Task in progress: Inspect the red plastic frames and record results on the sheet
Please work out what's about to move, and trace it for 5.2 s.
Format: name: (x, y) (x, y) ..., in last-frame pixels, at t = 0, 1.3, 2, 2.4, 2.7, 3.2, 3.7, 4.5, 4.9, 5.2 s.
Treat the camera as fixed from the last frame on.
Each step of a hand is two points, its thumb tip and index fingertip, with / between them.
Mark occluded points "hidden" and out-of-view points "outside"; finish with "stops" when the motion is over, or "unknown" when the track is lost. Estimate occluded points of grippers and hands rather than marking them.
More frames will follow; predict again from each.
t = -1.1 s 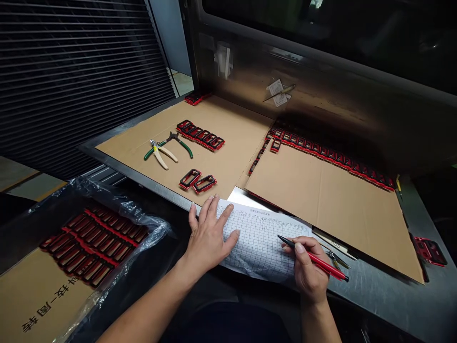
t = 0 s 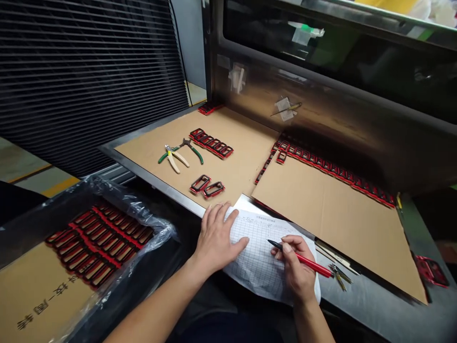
white gridded record sheet: (268, 252) (273, 251) (268, 253) (273, 250) (276, 243) (279, 246) (280, 251) (281, 245) (281, 246) (282, 256)
red pen with black tip: (303, 260) (338, 298) (322, 289) (324, 283) (328, 284) (327, 290) (323, 290) (302, 279) (283, 284) (288, 288)
left hand: (246, 235)/(239, 211) (240, 217)/(246, 218) (239, 215)/(240, 215) (242, 212)/(241, 203) (239, 210)/(231, 189) (233, 205)/(235, 195) (235, 203)/(236, 202) (241, 205)/(236, 209) stops
right hand: (288, 241)/(284, 241) (309, 270)/(337, 261) (307, 264)/(326, 257) (314, 261)/(325, 256) (317, 262)/(328, 258) (313, 265)/(331, 262) (307, 266)/(329, 265) (289, 262)/(306, 257) (278, 269)/(284, 263) (280, 270)/(287, 262)

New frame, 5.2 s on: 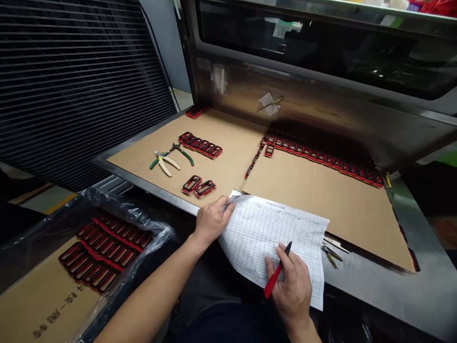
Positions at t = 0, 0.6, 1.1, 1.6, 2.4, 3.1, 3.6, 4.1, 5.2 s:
white gridded record sheet: (271, 243) (274, 236) (275, 245) (265, 253) (269, 253) (269, 251) (268, 249) (265, 251) (262, 246)
red pen with black tip: (278, 271) (256, 253) (248, 259) (249, 261) (248, 259) (250, 259) (284, 259) (278, 266) (269, 261)
left hand: (231, 204)/(229, 207) (230, 204)/(226, 213) (231, 207)/(229, 213) (234, 214)/(234, 212) (230, 211)/(233, 212) (233, 213)/(234, 204) (234, 212)/(234, 199) (234, 212)/(231, 193) (239, 229)/(239, 208)
right hand: (270, 256)/(276, 248) (252, 247)/(256, 234) (246, 252)/(244, 240) (249, 252)/(245, 244) (245, 252)/(245, 239) (246, 253)/(247, 238) (263, 238)/(262, 236) (259, 246)/(253, 239) (259, 246)/(261, 234)

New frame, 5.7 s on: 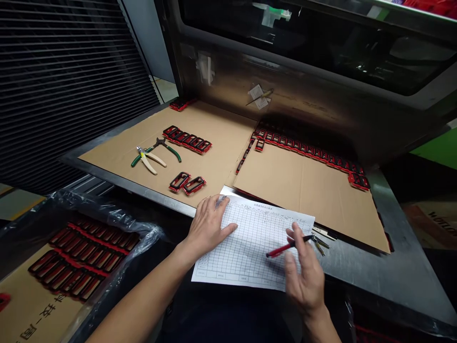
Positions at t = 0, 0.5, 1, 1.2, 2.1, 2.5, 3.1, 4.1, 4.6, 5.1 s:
red pen with black tip: (289, 246) (304, 241) (305, 260) (307, 259) (287, 226) (297, 228) (284, 228) (277, 229) stops
right hand: (287, 251)/(295, 229) (296, 241)/(300, 233) (294, 244)/(305, 240) (292, 237)/(283, 232) (265, 213)/(266, 219) (280, 214)/(280, 217) (267, 218)/(268, 223) (260, 220)/(261, 225) stops

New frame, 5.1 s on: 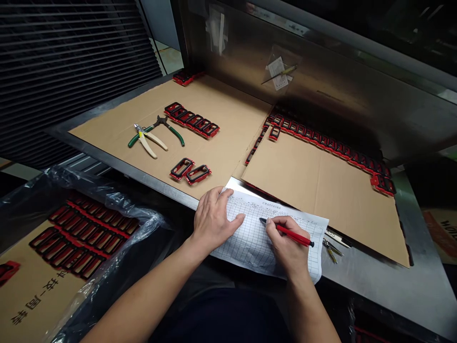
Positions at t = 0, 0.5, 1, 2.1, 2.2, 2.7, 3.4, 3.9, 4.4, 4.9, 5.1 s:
white gridded record sheet: (266, 236) (264, 236) (258, 246) (289, 254) (289, 251) (291, 249) (288, 249) (288, 245) (290, 239) stops
red pen with black tip: (287, 232) (309, 235) (352, 282) (263, 262) (272, 258) (267, 255) (284, 228) (282, 223) (284, 227) stops
left hand: (238, 212)/(232, 192) (234, 212)/(231, 192) (228, 214)/(229, 188) (242, 216)/(248, 194) (243, 215)/(248, 193) (241, 214)/(249, 194) (245, 215)/(251, 196) (244, 212)/(249, 197) stops
right hand: (269, 220)/(269, 226) (293, 220)/(292, 215) (322, 262)/(374, 268) (251, 237)/(249, 232) (254, 229)/(253, 226) (249, 230)/(242, 224) (263, 213)/(265, 218) (261, 212)/(261, 219) stops

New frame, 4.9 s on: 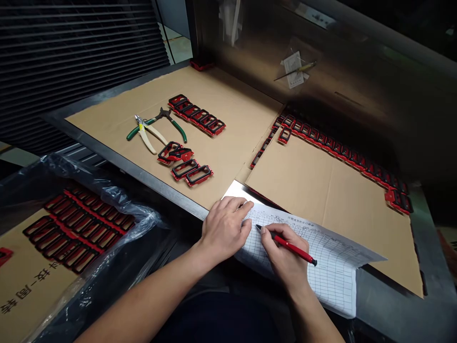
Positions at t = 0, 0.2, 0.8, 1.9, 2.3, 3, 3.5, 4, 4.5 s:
white gridded record sheet: (296, 255) (296, 255) (295, 256) (295, 256) (298, 258) (280, 257) (282, 262) (282, 269) (285, 270)
red pen with black tip: (287, 245) (287, 245) (285, 244) (286, 244) (304, 261) (366, 300) (376, 307) (380, 325) (363, 314)
left hand: (248, 217)/(253, 205) (247, 217)/(253, 205) (247, 217)/(253, 206) (247, 217)/(253, 206) (245, 216)/(253, 205) (238, 212)/(247, 200) (238, 213)/(247, 201) (235, 220)/(244, 210) (234, 218)/(243, 203)
right hand: (264, 227)/(264, 232) (264, 227)/(264, 232) (263, 227)/(262, 232) (265, 227)/(264, 234) (286, 237)/(287, 230) (346, 286)/(354, 285) (371, 298)/(386, 291) (353, 302)/(354, 291) (338, 293)/(333, 299)

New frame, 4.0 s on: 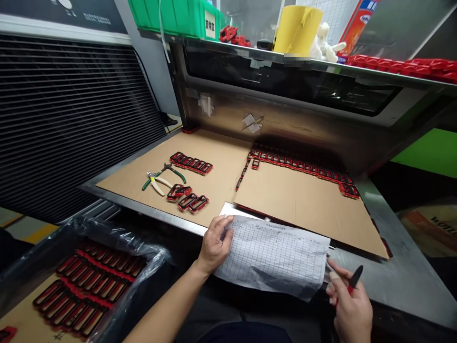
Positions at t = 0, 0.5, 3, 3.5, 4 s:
white gridded record sheet: (271, 257) (274, 257) hidden (264, 65) outside
red pen with black tip: (353, 282) (338, 277) hidden hidden hidden
right hand: (330, 269)/(334, 265) (315, 264)/(320, 277) unknown

